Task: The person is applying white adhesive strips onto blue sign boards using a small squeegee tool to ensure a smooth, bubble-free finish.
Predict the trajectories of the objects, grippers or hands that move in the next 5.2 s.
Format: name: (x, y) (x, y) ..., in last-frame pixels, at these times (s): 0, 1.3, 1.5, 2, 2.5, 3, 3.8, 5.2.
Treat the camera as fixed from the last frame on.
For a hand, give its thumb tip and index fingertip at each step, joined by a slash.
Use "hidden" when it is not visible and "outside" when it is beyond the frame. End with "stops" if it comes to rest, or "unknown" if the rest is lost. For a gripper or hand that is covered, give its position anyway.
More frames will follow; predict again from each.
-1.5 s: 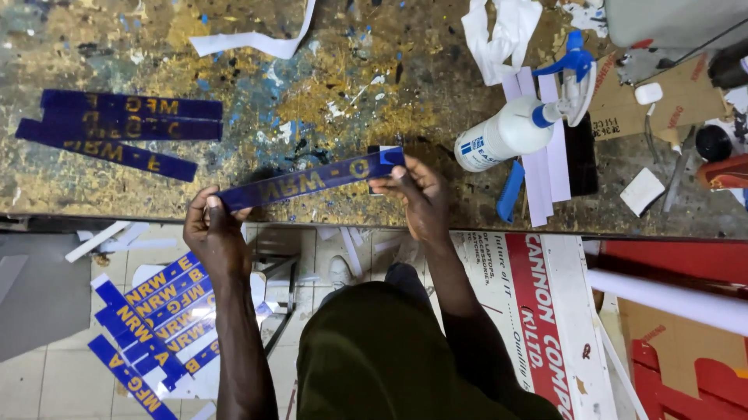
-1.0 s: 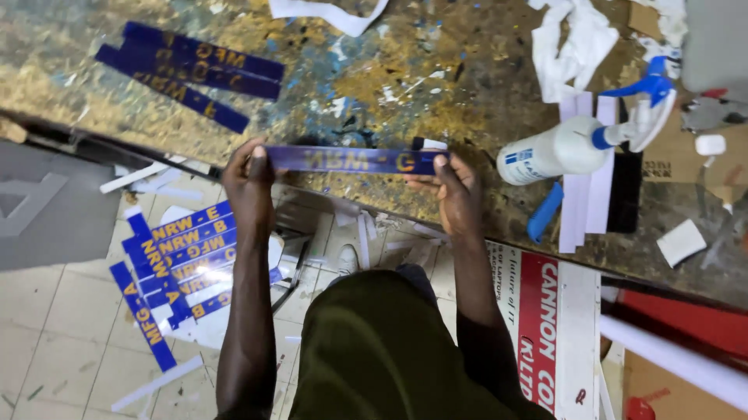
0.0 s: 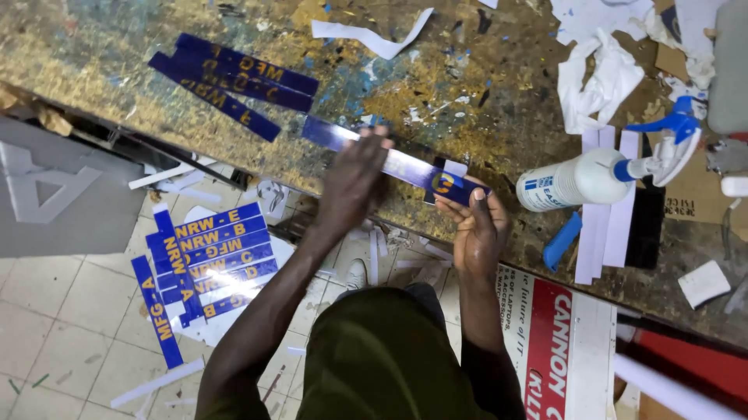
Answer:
blue sign strip lettered NRW - G: (395, 162) (414, 107) (355, 132) (382, 166) (407, 158) (417, 158) (401, 152) (450, 76)
white spray bottle with blue trigger: (587, 178) (587, 178) (587, 178) (587, 178) (587, 178) (587, 178) (587, 178) (558, 179)
left hand: (378, 172)/(391, 140) (367, 174)/(358, 140) (417, 177)/(411, 173) (307, 135)/(327, 120) (353, 150)/(350, 147) (291, 134)/(323, 138) (310, 161)/(324, 157) (346, 102)/(366, 94)
right hand: (478, 192)/(465, 180) (491, 155)/(484, 159) (444, 162)/(445, 163) (474, 175)/(463, 170) (495, 171)/(484, 164) (504, 173)/(494, 163) (357, 185)/(345, 155) (594, 137)/(576, 120)

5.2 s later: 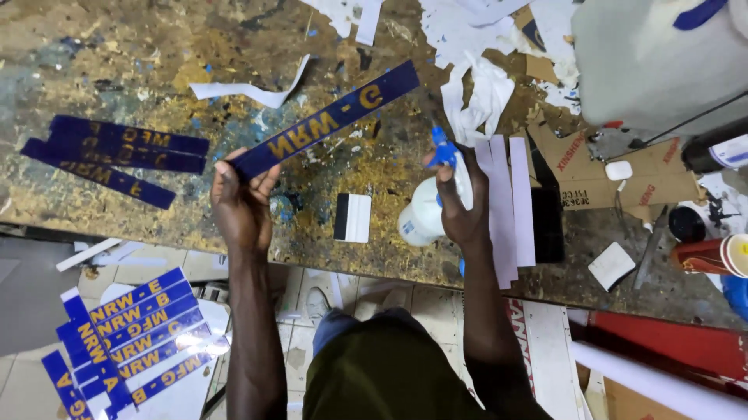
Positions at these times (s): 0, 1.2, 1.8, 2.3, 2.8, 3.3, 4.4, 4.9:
blue sign strip lettered NRW - G: (323, 123) (382, 72) (390, 62) (351, 94) (313, 124) (296, 183) (297, 194) (297, 194)
white spray bottle with blue trigger: (432, 205) (397, 235) (403, 235) (430, 222) (437, 202) (429, 200) stops
left hand: (218, 165)/(242, 152) (267, 104)/(293, 89) (282, 86)/(306, 71) (255, 118)/(273, 106) (213, 143)/(237, 134) (200, 209)/(221, 199) (371, 289)/(375, 254) (472, 309)/(489, 274)
right hand: (444, 165)/(434, 149) (380, 202)/(370, 187) (387, 199)/(387, 174) (451, 175)/(438, 176) (471, 167)/(458, 169) (452, 228)/(495, 208) (380, 245)/(372, 241) (440, 314)/(442, 304)

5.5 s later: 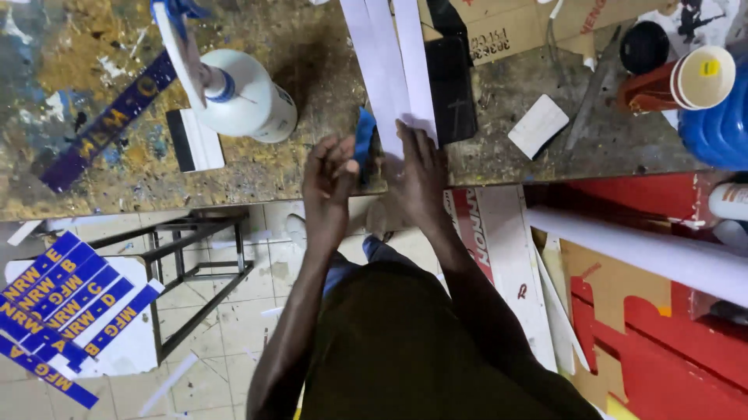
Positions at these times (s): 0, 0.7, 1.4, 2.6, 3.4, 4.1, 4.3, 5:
white adhesive strip: (385, 64) (363, 64) (318, 142) (335, 147) (326, 146) (323, 170) (323, 186) outside
white adhesive strip: (415, 61) (415, 61) (415, 61) (415, 49) (397, 73) (396, 65) (397, 64) (409, 77)
left hand: (355, 165)/(334, 135) (395, 135)/(388, 106) (335, 138)/(351, 140) (354, 147)/(365, 147) (344, 145)/(356, 144) (336, 167)/(349, 174) (334, 199)/(341, 209) outside/(17, 242)
right hand: (377, 160)/(396, 125) (414, 156)/(411, 138) (391, 150)/(411, 118) (429, 138)/(438, 126) (429, 144)/(439, 126) (430, 151)/(424, 125) (422, 154)/(409, 135) (40, 179)/(10, 180)

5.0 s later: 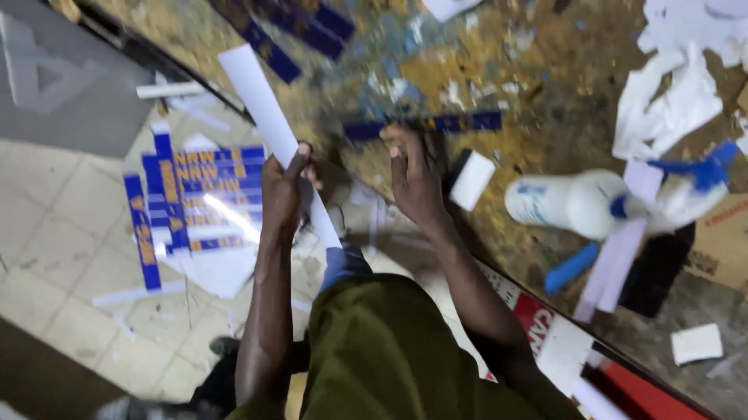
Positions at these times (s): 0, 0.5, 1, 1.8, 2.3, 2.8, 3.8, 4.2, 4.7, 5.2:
white adhesive strip: (282, 142) (222, 53) (255, 70) (597, 308) (599, 310) (575, 309) (385, 392) outside outside outside
left hand: (307, 146)/(310, 158) (246, 61)/(257, 68) (275, 73)/(287, 78) (608, 337)/(578, 342) (612, 337)/(603, 343) (593, 321)/(582, 331) (397, 414)/(397, 419) outside outside outside
right hand: (400, 145)/(388, 134) (346, 45)/(327, 23) (347, 65)/(333, 58) (631, 261)/(702, 271) (626, 267)/(694, 261) (618, 259)/(675, 255) (375, 387)/(373, 378) (337, 417)/(332, 415) outside/(383, 411) outside

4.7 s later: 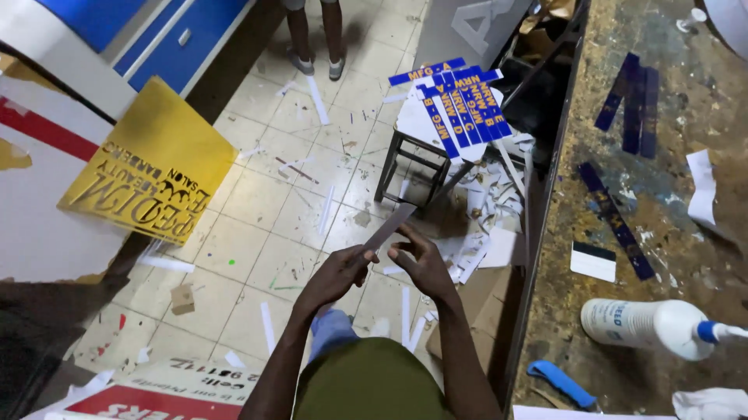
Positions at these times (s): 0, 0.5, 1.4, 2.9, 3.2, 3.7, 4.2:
white adhesive strip: (376, 241) (349, 275) (227, 218) (333, 280) (352, 296) (373, 264) (370, 194)
left hand: (372, 250)/(373, 271) (366, 278)/(367, 267) (231, 211)/(243, 215) (382, 268)/(378, 282) (416, 280)/(408, 292) (433, 263)/(428, 271) (425, 199)/(415, 208)
right hand: (389, 252)/(394, 221) (361, 252)/(346, 251) (236, 211)/(222, 195) (393, 270)/(384, 267) (420, 285)/(411, 281) (443, 269)/(434, 262) (432, 207)/(424, 202)

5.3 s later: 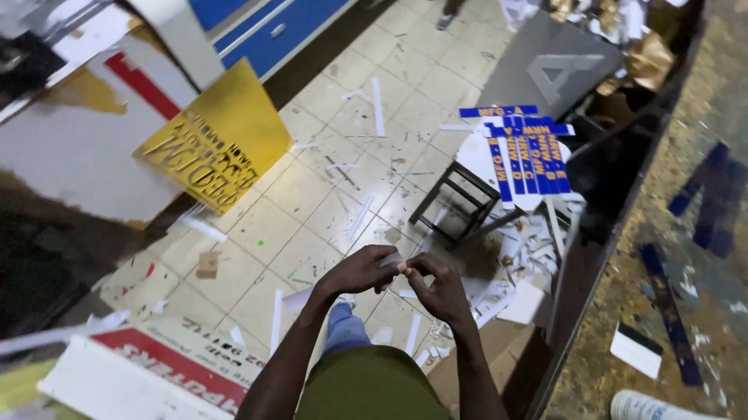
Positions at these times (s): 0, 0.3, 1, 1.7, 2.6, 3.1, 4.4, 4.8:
white adhesive strip: (345, 280) (331, 307) (426, 245) (432, 240) (483, 262) (501, 274) (521, 341) (522, 361)
white backing paper strip: hidden hidden hidden hidden hidden (460, 212) (403, 252) hidden
left hand: (401, 267)/(396, 277) (371, 281)/(368, 281) (432, 244)/(429, 236) (448, 218)/(451, 226) (480, 243)/(481, 249) (441, 188)/(444, 193) (389, 189)/(391, 166) (536, 350)/(550, 357)
right hand: (408, 268)/(403, 266) (374, 279)/(371, 282) (433, 245)/(427, 245) (453, 240)/(447, 239) (490, 261)/(484, 269) (527, 303)/(521, 311) (553, 385)/(551, 386) (521, 380)/(521, 385)

